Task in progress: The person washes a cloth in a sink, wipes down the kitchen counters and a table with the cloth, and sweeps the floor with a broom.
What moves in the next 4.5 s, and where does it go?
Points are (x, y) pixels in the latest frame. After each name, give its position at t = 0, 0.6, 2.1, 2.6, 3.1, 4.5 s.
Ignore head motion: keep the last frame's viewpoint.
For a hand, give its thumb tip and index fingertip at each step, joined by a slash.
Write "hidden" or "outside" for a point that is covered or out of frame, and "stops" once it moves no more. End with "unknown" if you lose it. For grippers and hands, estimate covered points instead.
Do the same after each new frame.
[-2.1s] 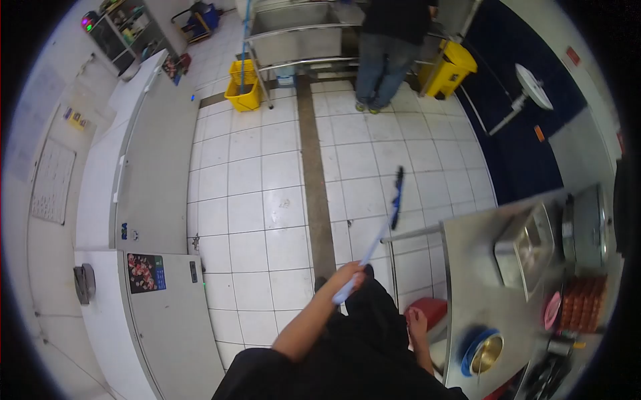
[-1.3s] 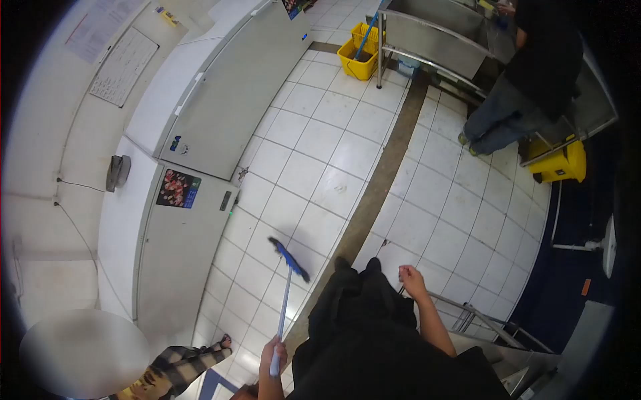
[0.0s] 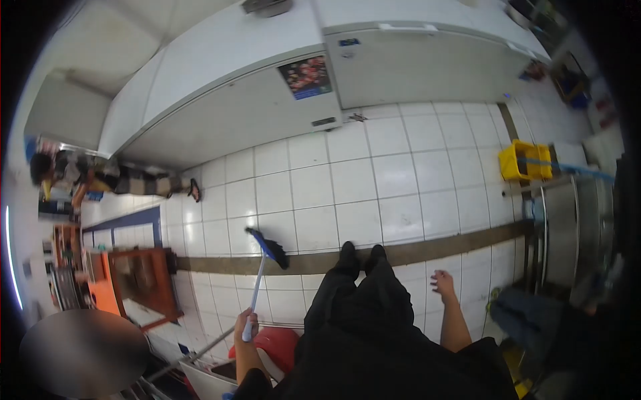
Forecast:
blue broom with black bristles: (259, 275) (338, 216) (162, 191) (142, 268) (128, 228) (117, 223)
left hand: (250, 308)/(252, 311) (329, 232)/(334, 232) (162, 211)/(161, 213) (146, 280)/(146, 281) (132, 239)/(135, 238) (125, 228)/(125, 230)
right hand: (434, 272)/(434, 274) (368, 232)/(372, 231) (247, 152)/(256, 153) (183, 171)/(190, 171) (159, 178)/(164, 178) (111, 165)/(106, 158)

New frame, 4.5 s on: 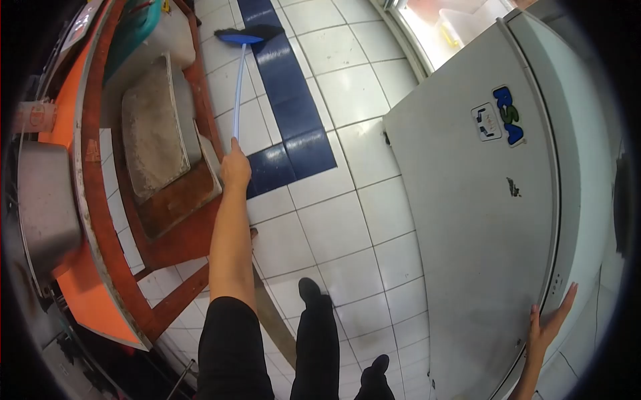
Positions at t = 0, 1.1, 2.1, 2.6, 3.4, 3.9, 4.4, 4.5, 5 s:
blue broom with black bristles: (239, 85) outside outside outside (168, 376) (191, 377) (180, 380) (187, 381) (159, 386)
left hand: (239, 152)/(233, 141) outside outside outside (190, 390)/(190, 385) outside outside outside outside
right hand: (539, 304)/(574, 285) (540, 332)/(577, 306) (463, 379)/(485, 358) (403, 398)/(417, 383) (186, 387)/(189, 369) (180, 391)/(179, 383) (103, 338)/(85, 329) stops

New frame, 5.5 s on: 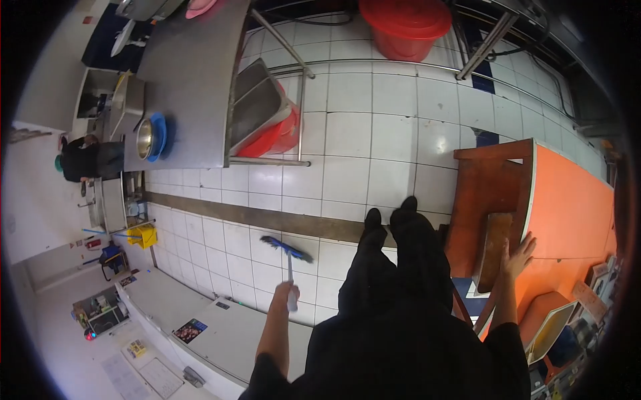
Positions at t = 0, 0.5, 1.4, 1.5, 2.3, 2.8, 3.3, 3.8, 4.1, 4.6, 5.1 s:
blue broom with black bristles: (290, 270) (445, 163) (418, 123) (420, 101) (405, 67) (368, 53) (465, 72) (426, 51) (480, 71) (465, 69) (493, 91)
left hand: (293, 281)/(293, 287) (452, 191)/(443, 189) (423, 147)/(414, 146) (397, 131)/(391, 132) (384, 80)/(379, 83) (381, 67)/(380, 68) (449, 85)/(443, 82) (430, 68)/(428, 67) (475, 88)/(471, 85) (464, 92)/(459, 87) (489, 111)/(483, 105)

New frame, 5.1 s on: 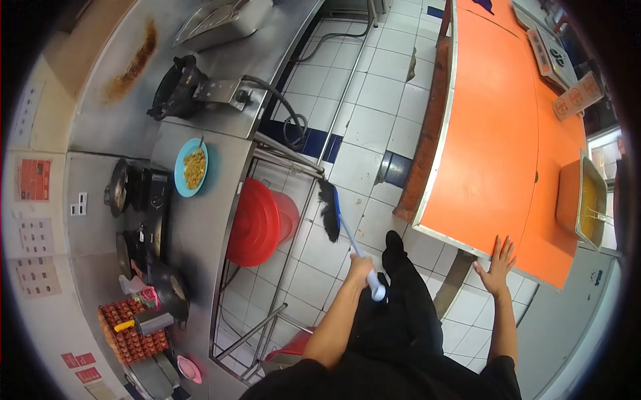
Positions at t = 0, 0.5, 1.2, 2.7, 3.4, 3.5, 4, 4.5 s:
blue broom with black bristles: (350, 234) (376, 124) (352, 266) (337, 192) (369, 160) (378, 136) (357, 153) (386, 80)
left hand: (370, 260)/(362, 253) (386, 139)/(386, 139) (365, 283)/(364, 290) (315, 253)/(317, 233) (346, 208)/(348, 194) (357, 184)/(358, 169) (300, 211)/(308, 193) (372, 118)/(374, 108)
right hand: (474, 265)/(500, 237) (474, 265)/(500, 236) (475, 266)/(499, 236) (469, 241)/(498, 222) (469, 239)/(499, 225) (469, 240)/(499, 226) (473, 214)/(500, 205) (441, 112)/(467, 110)

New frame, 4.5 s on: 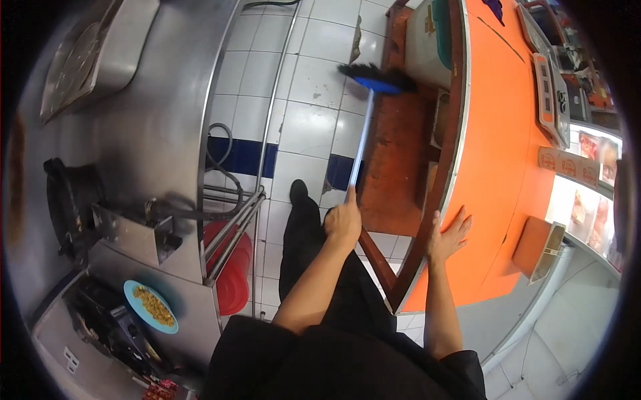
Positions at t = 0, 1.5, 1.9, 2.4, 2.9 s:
blue broom with black bristles: (363, 140) (384, 161) (360, 187) (375, 209) (377, 113)
left hand: (349, 213)/(347, 189) (366, 222)/(369, 194) (308, 270)/(322, 236) (352, 223)/(351, 216) (329, 160)/(330, 141)

